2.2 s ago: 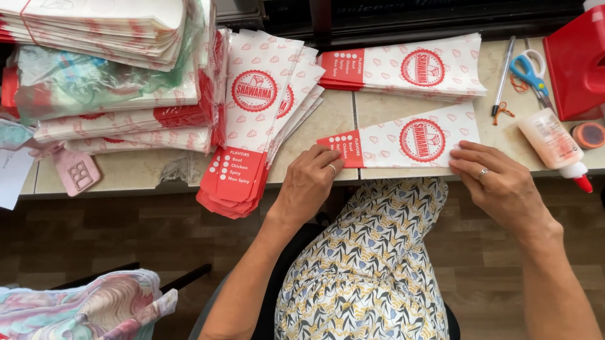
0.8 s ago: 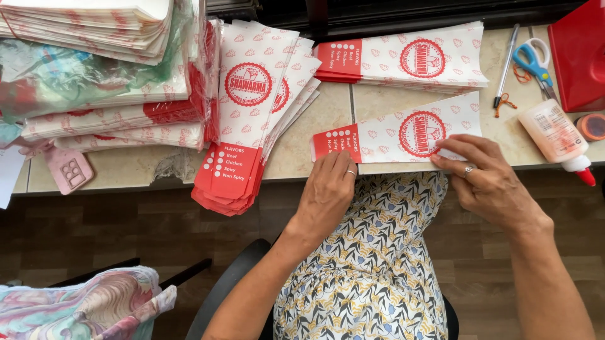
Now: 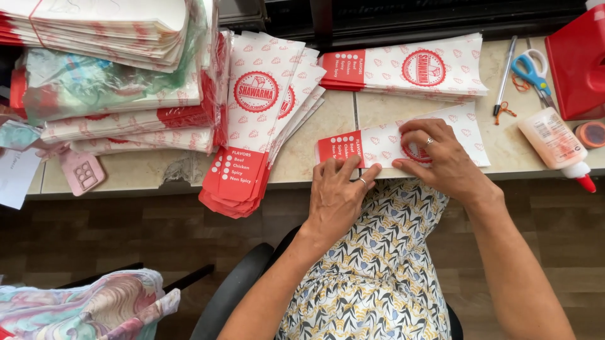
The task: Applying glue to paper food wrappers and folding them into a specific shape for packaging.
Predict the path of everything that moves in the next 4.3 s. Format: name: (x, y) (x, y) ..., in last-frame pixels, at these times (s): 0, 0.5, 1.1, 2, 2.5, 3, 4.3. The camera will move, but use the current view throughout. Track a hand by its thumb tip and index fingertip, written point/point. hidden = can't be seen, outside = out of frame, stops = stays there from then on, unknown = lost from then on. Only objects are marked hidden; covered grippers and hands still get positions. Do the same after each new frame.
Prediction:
red and white shawarma wrapper: (401, 143) (404, 146) (403, 144) (393, 150) (391, 148) (388, 148) (406, 67)
red and white shawarma wrapper: (252, 111) (252, 111) (252, 111) (252, 111) (252, 111) (252, 111) (397, 77)
left hand: (374, 182)/(377, 168) (407, 163)/(391, 144) (321, 156)/(320, 141) (332, 169)/(329, 146) (333, 168)/(331, 146) (319, 168)/(327, 157) (277, 163)/(236, 151)
right hand: (395, 164)/(401, 148) (396, 168)/(401, 128) (400, 166)/(402, 123) (428, 154)/(435, 111) (352, 204)/(374, 152) (429, 195)/(457, 153) (441, 97)/(430, 92)

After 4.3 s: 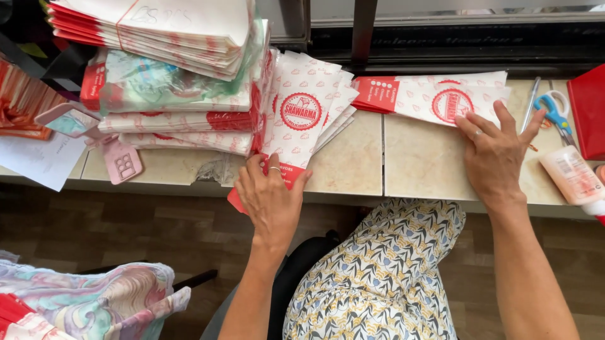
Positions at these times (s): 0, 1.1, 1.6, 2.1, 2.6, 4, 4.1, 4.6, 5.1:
red and white shawarma wrapper: (430, 103) (424, 160) (427, 161) (430, 161) (426, 153) (425, 163) stops
glue bottle with red tip: (576, 179) outside (489, 180) (577, 191) (443, 179) (545, 173) stops
left hand: (309, 171)/(273, 155) (382, 179)/(382, 167) (379, 156)/(372, 155) (379, 155)/(373, 155) (377, 149)/(373, 155) (373, 179)/(371, 176) (368, 177)/(368, 176) (368, 173)/(367, 176) (362, 174)/(367, 177)
right hand: (466, 126)/(456, 120) (601, 194)/outside (481, 182)/(508, 184) (566, 188)/outside (440, 184)/(463, 184) (475, 196)/(473, 189) (478, 194)/(475, 189) stops

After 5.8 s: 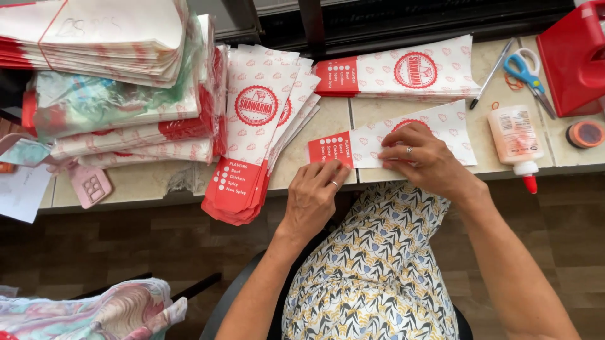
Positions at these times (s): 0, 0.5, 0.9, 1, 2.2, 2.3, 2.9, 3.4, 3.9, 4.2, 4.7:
red and white shawarma wrapper: (392, 142) (390, 142) (387, 142) (387, 143) (377, 149) (375, 150) (370, 150) hidden hidden hidden hidden
red and white shawarma wrapper: (251, 125) (251, 125) (251, 125) (251, 125) (251, 125) (251, 125) (251, 125) (268, 115) (394, 131) (392, 141) (396, 141)
glue bottle with red tip: (516, 141) (516, 141) (516, 141) (516, 141) (516, 141) (516, 141) (516, 141) (516, 141) (516, 141) (509, 133) (546, 144)
left hand: (332, 175)/(347, 168) (353, 162)/(364, 147) (328, 165)/(336, 141) (309, 168)/(312, 142) (327, 170)/(321, 149) (324, 172)/(321, 149) (342, 189)/(326, 170) (230, 157)/(228, 152) (256, 163)/(229, 160) (326, 167)/(329, 157) (349, 161)/(345, 157)
right hand: (386, 160)/(378, 157) (382, 169)/(378, 134) (387, 167)/(380, 127) (388, 168)/(382, 126) (391, 148)/(427, 98) (349, 197)/(366, 144) (432, 177)/(450, 147) (415, 105)/(413, 83) (417, 153)/(403, 140) (514, 136)/(522, 127) (535, 149)/(551, 132)

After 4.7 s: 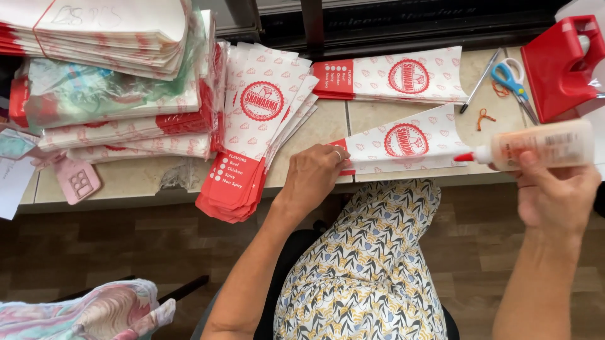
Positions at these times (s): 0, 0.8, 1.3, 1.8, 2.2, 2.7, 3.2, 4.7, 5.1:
red and white shawarma wrapper: (390, 144) (392, 144) (389, 141) (392, 131) (390, 148) (388, 146) (377, 147) stops
glue bottle with red tip: (534, 148) (532, 159) (425, 160) (394, 152) (518, 141) (508, 139) stops
left hand: (346, 161)/(342, 158) (343, 149)/(337, 149) (342, 146)/(339, 150) (341, 149)/(343, 147) (347, 175)/(348, 168) (349, 170)/(344, 173) (333, 167)/(331, 171) (335, 183)/(340, 176) (364, 155)/(362, 140)
right hand: (524, 152)/(538, 137) (521, 158)/(551, 149) (421, 165)/(439, 156) (394, 156)/(401, 151) (514, 123)/(540, 108) (437, 166)/(439, 164) (426, 170)/(425, 165) (372, 174)/(373, 135) (372, 174)/(372, 132)

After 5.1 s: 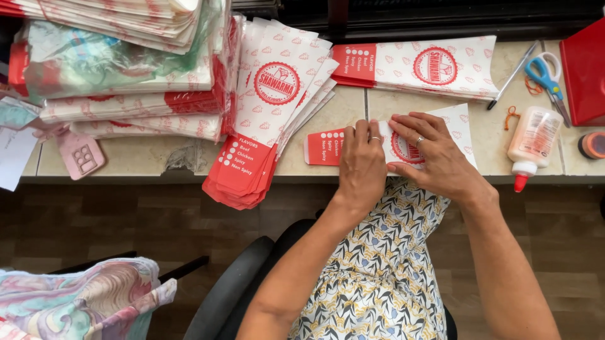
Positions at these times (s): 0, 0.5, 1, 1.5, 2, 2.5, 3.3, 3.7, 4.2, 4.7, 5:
red and white shawarma wrapper: (391, 142) (392, 141) (383, 146) (379, 145) (378, 146) (420, 65) stops
red and white shawarma wrapper: (268, 105) (268, 105) (268, 105) (268, 105) (268, 105) (318, 105) (414, 91) (403, 123) (420, 133) stops
glue bottle with red tip: (533, 142) (533, 142) (533, 142) (533, 142) (533, 142) (533, 142) (533, 142) (545, 129) (564, 139) (535, 161) (564, 163)
left hand: (378, 147)/(377, 131) (315, 156)/(310, 138) (340, 165)/(336, 143) (332, 171)/(330, 149) (336, 179)/(330, 160) (276, 145)/(267, 134) (264, 148)/(273, 140) (349, 131)/(369, 110) (382, 156)/(376, 141) (373, 138)/(359, 140) (373, 134)/(360, 132)
right hand: (385, 168)/(388, 124) (389, 169)/(393, 121) (371, 166)/(389, 118) (418, 128)/(453, 100) (433, 190)/(464, 151) (453, 103)/(463, 73) (425, 123)/(418, 107) (495, 139)/(496, 126) (549, 146)/(573, 145) (525, 163)/(558, 164) (549, 157)/(586, 161)

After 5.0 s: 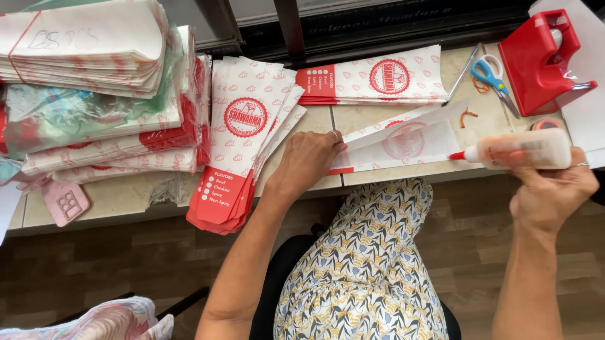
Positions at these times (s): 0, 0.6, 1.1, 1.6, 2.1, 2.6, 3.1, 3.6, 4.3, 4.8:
red and white shawarma wrapper: (388, 141) (385, 137) (384, 126) (387, 142) (371, 146) stops
glue bottle with red tip: (518, 151) (436, 155) (364, 154) (501, 139) stops
left hand: (344, 145)/(331, 145) (341, 141)/(335, 142) (339, 141)/(338, 144) (348, 171)/(341, 170) (331, 174)/(329, 171) (330, 172)/(326, 171) (337, 187)/(344, 172) (338, 188)/(343, 174) (335, 169)/(335, 137) (310, 176)/(320, 149)
right hand: (504, 147)/(537, 146) (436, 156)/(455, 156) (367, 157)/(376, 153) (504, 126)/(529, 102) (426, 168)/(420, 161) (424, 162)/(424, 160) (439, 163)/(410, 164) (381, 159)/(376, 144) (385, 168)/(383, 117) (384, 172)/(382, 115)

